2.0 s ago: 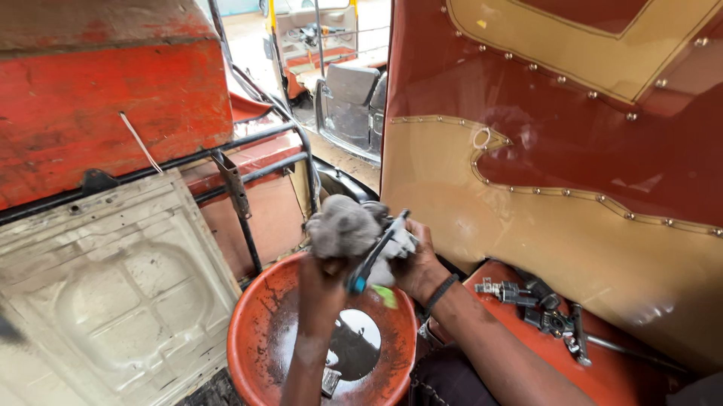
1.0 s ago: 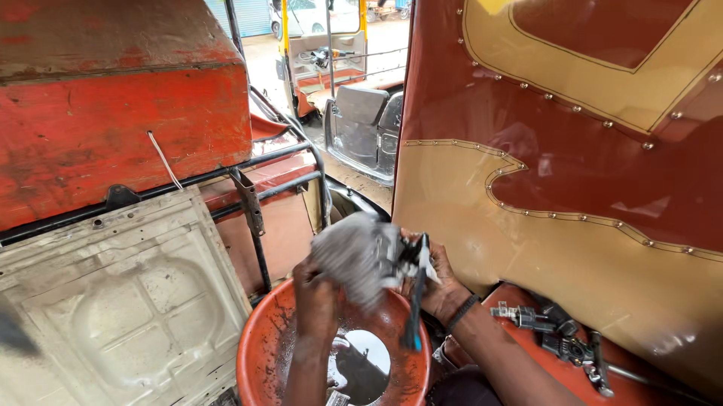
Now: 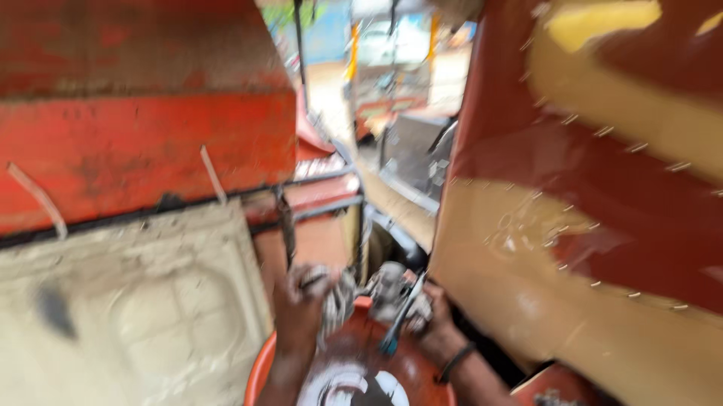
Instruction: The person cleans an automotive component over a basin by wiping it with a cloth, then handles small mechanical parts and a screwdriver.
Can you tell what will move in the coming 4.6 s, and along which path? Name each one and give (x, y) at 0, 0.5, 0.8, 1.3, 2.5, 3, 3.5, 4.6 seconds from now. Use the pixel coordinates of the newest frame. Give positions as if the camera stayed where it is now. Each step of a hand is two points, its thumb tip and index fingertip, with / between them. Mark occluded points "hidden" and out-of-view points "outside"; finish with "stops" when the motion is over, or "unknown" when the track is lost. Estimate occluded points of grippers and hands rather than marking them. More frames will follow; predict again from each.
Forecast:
metal throttle body with black hose: (395, 295) (408, 288) (408, 291) (400, 300) (392, 313) (353, 297) (359, 303) (332, 302)
grey cloth rag: (330, 295) (379, 284) (373, 303) (339, 288) (366, 289) (382, 287) (379, 289) (398, 264)
left hand: (332, 273)/(329, 271) (385, 280)/(382, 272) (384, 287)/(378, 279) (384, 289)/(380, 274) (375, 305)/(373, 298) (327, 293)/(345, 289) (345, 288)/(344, 305) (313, 279)/(326, 285)
right hand: (409, 274)/(391, 273) (429, 277)/(410, 276) (426, 277)/(407, 279) (409, 284)/(396, 284) (404, 272)/(399, 279) (381, 290)/(369, 287) (373, 307)/(369, 279) (427, 254)/(436, 271)

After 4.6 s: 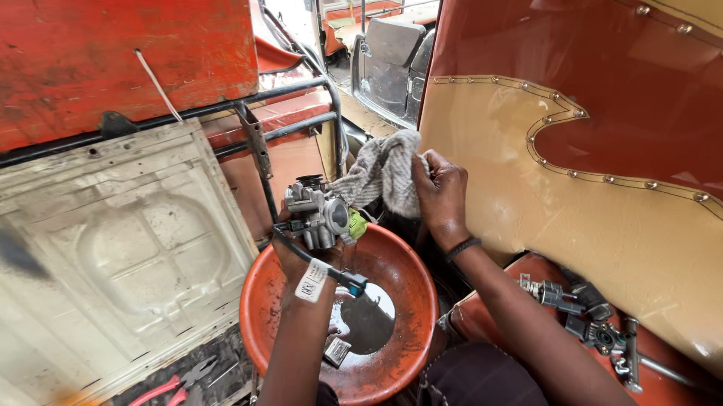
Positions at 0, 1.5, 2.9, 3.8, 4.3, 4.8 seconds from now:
metal throttle body with black hose: (317, 214) (301, 227) (333, 213) (331, 220) (329, 216) (324, 219)
grey cloth rag: (384, 171) (356, 228) (356, 234) (358, 254) (368, 237) (358, 238)
left hand: (294, 192)/(309, 197) (281, 198)/(304, 195) (305, 200)/(316, 199) (356, 211)/(305, 195) (356, 207)/(315, 193) (344, 205)/(305, 206)
right hand: (414, 158)/(424, 177) (360, 213)/(350, 217) (354, 234)/(342, 205) (370, 244)/(367, 184) (358, 220)/(358, 196) (366, 233)/(354, 217)

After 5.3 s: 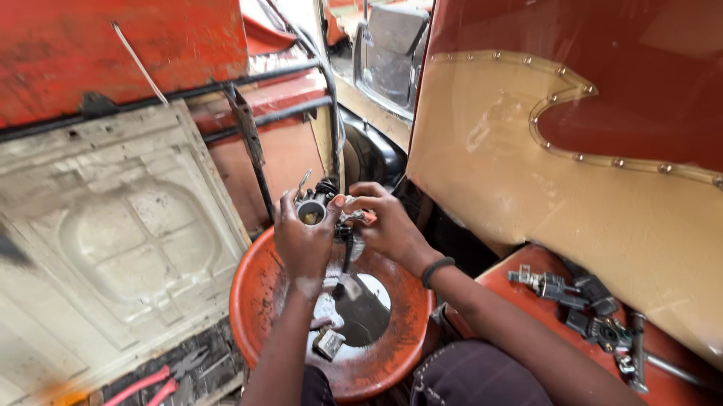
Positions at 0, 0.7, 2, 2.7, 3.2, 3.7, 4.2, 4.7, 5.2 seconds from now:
metal throttle body with black hose: (320, 210) (333, 212) (320, 218) (303, 219) (292, 222) (323, 229) (355, 227) (333, 220) (334, 221)
grey cloth rag: (355, 226) (367, 238) (351, 251) (363, 219) (376, 194) (357, 239) (378, 234) (360, 215) (364, 213)
left hand: (345, 199)/(298, 187) (360, 209)/(314, 185) (342, 213)/(300, 201) (308, 219)/(303, 202) (283, 213)/(286, 209) (327, 232)/(333, 211) (366, 237)/(354, 208) (345, 226)/(335, 196) (342, 218)/(338, 191)
right hand: (351, 228)/(345, 216) (355, 211)/(368, 204) (361, 237)/(340, 226) (401, 187)/(395, 189) (440, 167)/(432, 161) (345, 213)/(336, 208) (366, 223)/(357, 208) (372, 206)/(367, 196) (366, 198)/(357, 198)

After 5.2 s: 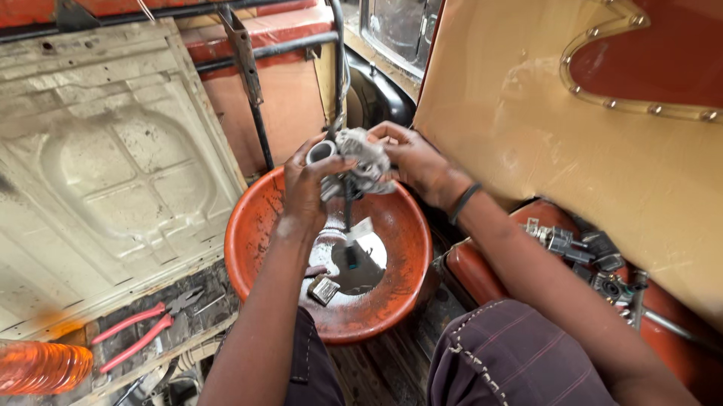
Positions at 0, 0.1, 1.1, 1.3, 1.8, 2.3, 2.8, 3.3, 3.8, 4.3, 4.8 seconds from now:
metal throttle body with black hose: (336, 164) (339, 161) (328, 153) (329, 152) (312, 114) (267, 95) (329, 159) (328, 158) (342, 147) (349, 154) (332, 157)
grey cloth rag: (367, 159) (370, 155) (344, 135) (357, 140) (350, 168) (347, 130) (361, 176) (342, 167) (367, 183) (362, 181) (384, 165)
left hand: (345, 160)/(342, 132) (347, 158)/(344, 136) (347, 159)/(315, 133) (354, 157)/(321, 125) (324, 103)/(293, 85) (240, 90)/(245, 88) (336, 179)/(320, 143) (341, 170)/(320, 135) (352, 191)/(351, 137) (357, 184)/(346, 141) (344, 162)/(328, 135)
right hand: (371, 142)/(361, 143) (374, 138)/(367, 138) (346, 164)/(341, 152) (366, 151)/(358, 154) (360, 198)/(332, 171) (385, 146)/(383, 151) (353, 146)/(347, 130) (346, 173)/(335, 145) (355, 180)/(351, 178) (358, 180)/(359, 166) (411, 129)/(407, 113)

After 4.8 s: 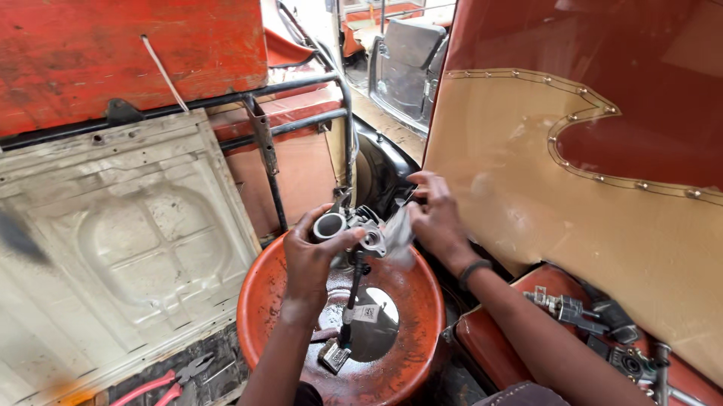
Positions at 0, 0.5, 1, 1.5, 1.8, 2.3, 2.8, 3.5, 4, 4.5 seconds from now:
metal throttle body with black hose: (348, 229) (371, 233) (396, 226) (406, 232) (419, 221) (416, 222) (429, 209) (417, 218) (426, 203) (437, 208)
grey cloth rag: (398, 231) (347, 272) (353, 241) (401, 204) (395, 222) (401, 266) (398, 276) (390, 223) (334, 225) (219, 303)
left hand: (359, 234)/(344, 208) (330, 209)/(352, 203) (329, 224)/(328, 202) (394, 196)/(392, 175) (374, 209)/(377, 207) (367, 222)/(395, 212) (374, 210)/(386, 210) (386, 174)/(404, 179) (314, 197)/(312, 201) (213, 279)/(204, 262)
right hand: (422, 198)/(417, 183) (388, 209)/(372, 211) (424, 202)/(385, 208) (430, 203)/(396, 212) (433, 202)/(417, 211) (444, 188)/(401, 192) (454, 187)/(408, 187) (448, 196)/(407, 192) (455, 191)/(422, 180) (470, 196)/(436, 185)

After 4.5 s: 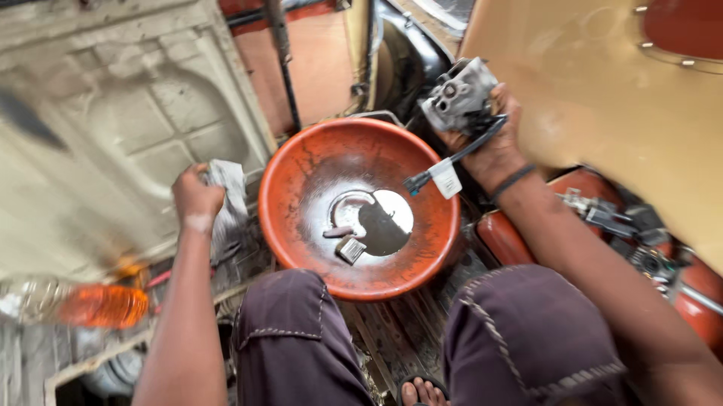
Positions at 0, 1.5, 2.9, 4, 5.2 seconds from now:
metal throttle body with black hose: (461, 97) (651, 118) outside stops
black sensor with teal ring: (650, 262) (650, 262) hidden (713, 232) outside
left hand: (218, 180)/(206, 161) (669, 137)/(666, 70) outside (660, 242)/(652, 214) outside
right hand: (502, 81)/(462, 70) outside/(697, 105) outside (698, 232)/(697, 209) (718, 227)/outside

